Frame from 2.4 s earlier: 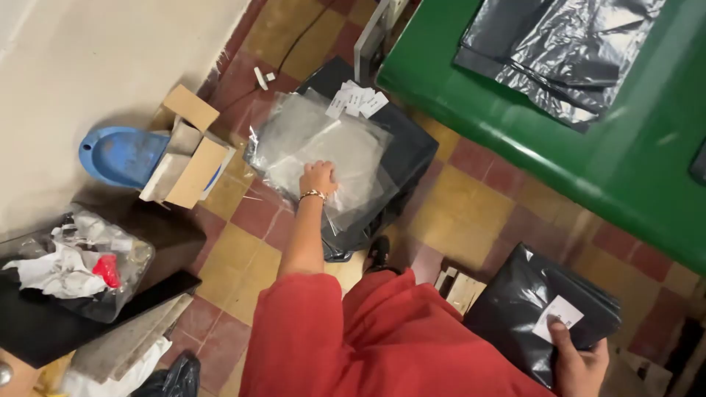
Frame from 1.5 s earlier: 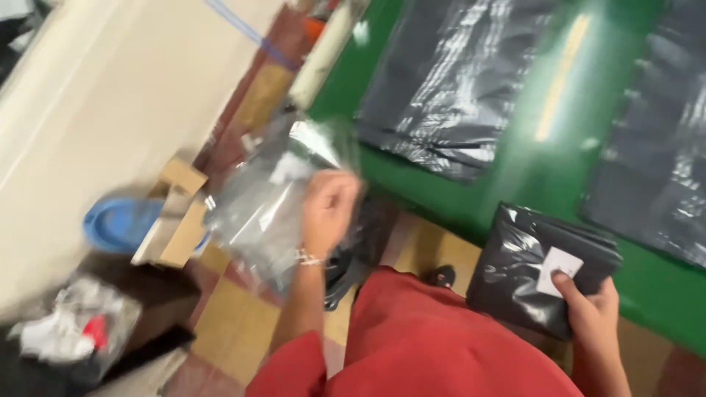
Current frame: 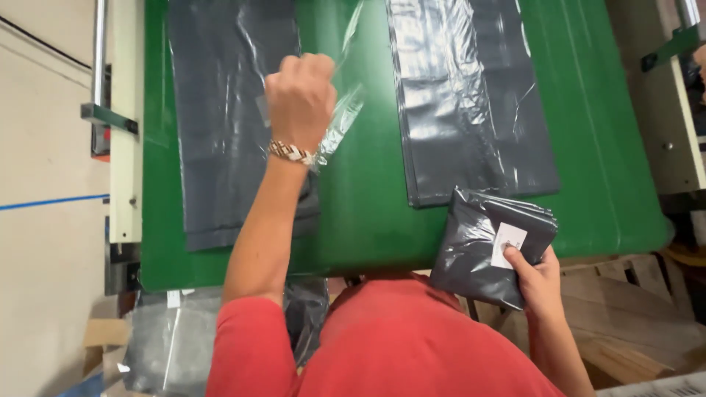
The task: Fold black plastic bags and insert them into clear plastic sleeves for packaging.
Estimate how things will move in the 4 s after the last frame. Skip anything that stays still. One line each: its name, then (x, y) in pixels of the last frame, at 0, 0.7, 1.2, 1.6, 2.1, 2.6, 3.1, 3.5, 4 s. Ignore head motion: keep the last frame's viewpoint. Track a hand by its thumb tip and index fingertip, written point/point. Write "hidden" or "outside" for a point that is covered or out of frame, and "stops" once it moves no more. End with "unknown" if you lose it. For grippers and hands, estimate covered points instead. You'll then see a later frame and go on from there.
folded black plastic bag bundle: (491, 248) (466, 259) (408, 233) (375, 225) (366, 223) (369, 231) (365, 213) (363, 214) (369, 218)
white paper label: (509, 245) (482, 256) (424, 224) (387, 216) (372, 208) (373, 214) (378, 194) (364, 192) (348, 188)
clear plastic sleeve: (325, 105) (347, 146) (347, 142) (339, 142) (338, 140) (331, 138) (342, 148) (342, 154) (348, 166)
left hand: (316, 82)/(323, 77) (384, 214)/(378, 196) (370, 187)/(368, 185) (374, 185)/(368, 174) (371, 168)/(370, 166) (400, 164)/(395, 169) (349, 218)/(333, 209) (331, 212)/(320, 212) (329, 224)/(332, 211)
right hand: (508, 248)/(518, 235) (477, 256)/(493, 251) (416, 225)/(429, 223) (385, 220)/(401, 209) (369, 212)/(393, 191) (370, 207)/(383, 201) (378, 196)/(399, 182) (378, 183)/(403, 177) (401, 188)/(411, 195)

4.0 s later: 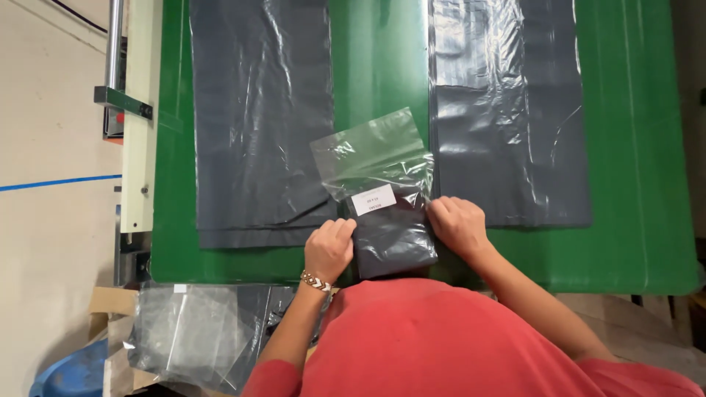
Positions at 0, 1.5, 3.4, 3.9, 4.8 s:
folded black plastic bag bundle: (392, 234) (413, 228) outside hidden hidden
white paper label: (373, 200) hidden outside hidden hidden
clear plastic sleeve: (375, 176) (414, 225) outside hidden hidden
stack of black plastic bags: (507, 105) (507, 105) (507, 105) (507, 105) (502, 86)
left hand: (349, 235)/(353, 222) (348, 244)/(347, 256) unknown
right hand: (429, 207)/(439, 215) (488, 199)/(497, 215) outside outside (560, 181)/(576, 178)

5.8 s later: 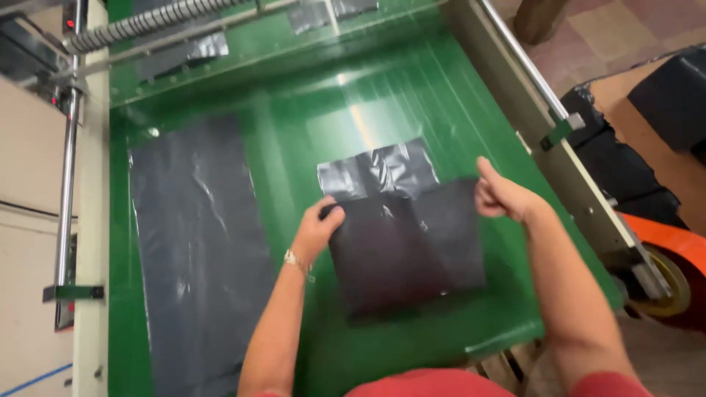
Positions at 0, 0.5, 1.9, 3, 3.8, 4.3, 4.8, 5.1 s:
stack of black plastic bags: (403, 243) (394, 225) (391, 243) (421, 273) (427, 267) stops
stack of black plastic bags: (201, 259) (201, 259) (201, 259) (201, 259) (201, 259) (201, 250) (203, 255) (243, 291)
left hand: (341, 216)/(342, 214) (323, 179)/(317, 179) (348, 238)/(328, 223) (385, 257)/(402, 279) (297, 335)/(257, 313) (270, 340)/(262, 324) (226, 375)/(217, 355) outside
right hand: (482, 164)/(485, 202) (420, 162)/(427, 160) (434, 262)/(441, 251) (436, 315)/(426, 310) (321, 317)/(316, 299) (287, 311)/(272, 283) (263, 319)/(252, 324) (331, 349)/(328, 348)

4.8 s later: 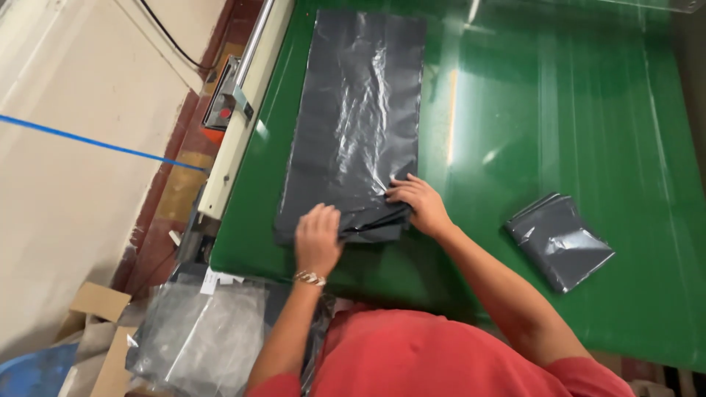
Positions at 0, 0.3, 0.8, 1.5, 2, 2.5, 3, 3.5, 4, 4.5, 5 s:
stack of black plastic bags: (355, 127) (389, 169) (419, 184) (412, 182) (414, 200) (418, 214) (419, 216) (426, 221) (433, 242) (444, 243) (567, 232)
left hand: (332, 235)/(340, 213) (320, 261)/(326, 255) (374, 130)/(363, 128) (436, 182)/(432, 166) (360, 163)/(387, 175) (357, 230)/(355, 199) (359, 245)/(362, 238) (393, 267)/(387, 268) (404, 223)/(395, 236) (435, 222)/(415, 208) (557, 206)/(534, 198)
right hand: (396, 204)/(388, 203) (450, 259)/(448, 257) (467, 150)/(471, 146) (458, 150)/(473, 148) (479, 202)/(475, 189) (489, 238)/(480, 211) (480, 256)/(474, 242) (403, 269)/(401, 237) (457, 262)/(446, 265) (470, 247)/(494, 221) (582, 223)/(593, 224)

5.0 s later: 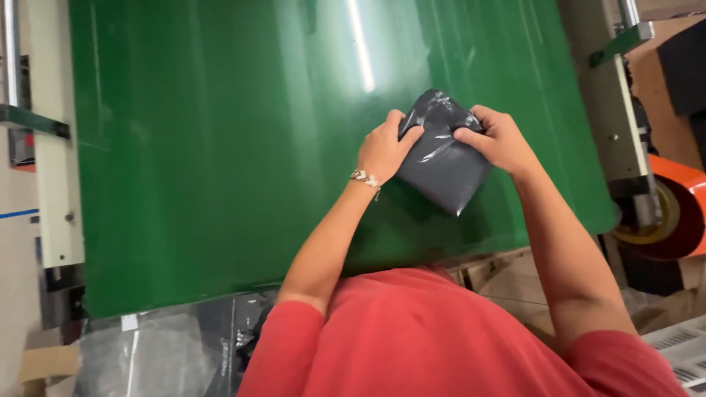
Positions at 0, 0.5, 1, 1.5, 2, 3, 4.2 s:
stack of black plastic bags: (443, 182) (443, 174) (451, 171) (376, 198) (384, 175) (369, 185) (389, 237)
stack of black plastic bags: (443, 149) (441, 153) (446, 156) (374, 181) (388, 161) (372, 170) (391, 231)
clear plastic sleeve: hidden hidden hidden hidden (152, 362) (134, 383) (278, 167)
left hand: (421, 129)/(402, 124) (434, 135)/(412, 120) (436, 137)/(420, 120) (270, 269)/(267, 259) (208, 351)/(202, 360) (156, 392)/(153, 394) (325, 204)/(315, 200)
right hand: (451, 137)/(462, 134) (434, 173)/(446, 136) (447, 165)/(460, 117) (383, 181)/(383, 171) (392, 163)/(401, 155) (380, 172)/(386, 165) (404, 220)/(409, 215)

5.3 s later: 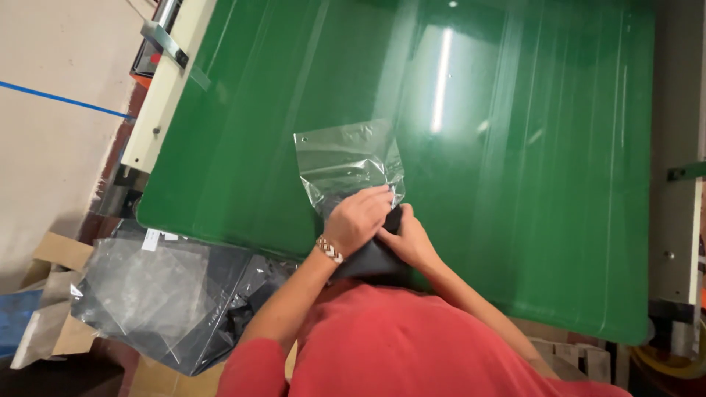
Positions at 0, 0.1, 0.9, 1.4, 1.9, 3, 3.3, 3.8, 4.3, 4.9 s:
stack of black plastic bags: (370, 243) (372, 239) (370, 231) (358, 226) (322, 256) (435, 205) (421, 215) (401, 223) (394, 214) (394, 214)
stack of black plastic bags: (370, 237) (372, 233) (369, 225) (356, 216) (320, 250) (434, 202) (420, 211) (402, 220) (396, 210) (396, 210)
clear plastic sleeve: (350, 168) (345, 162) (316, 197) (303, 227) (302, 261) (418, 206) (404, 211) (384, 216) (383, 202) (378, 211)
white paper label: hidden hidden hidden hidden hidden hidden (164, 242) (108, 262) (413, 250) (450, 233)
left hand: (388, 209)/(391, 204) (373, 211)/(374, 203) (336, 256)/(345, 231) (317, 239)/(307, 208) (298, 283)/(287, 237) (169, 230)/(146, 223) (159, 230)/(160, 228) (107, 252)/(113, 253) (408, 238)/(411, 225) (429, 232)/(423, 235)
right hand: (375, 231)/(396, 213) (380, 227)/(403, 204) (367, 224)/(367, 183) (370, 256)/(349, 164) (341, 271)/(329, 242) (470, 239)/(466, 224) (439, 237)/(455, 214) (436, 231)/(446, 220) (423, 250)/(427, 250) (460, 239)/(465, 242)

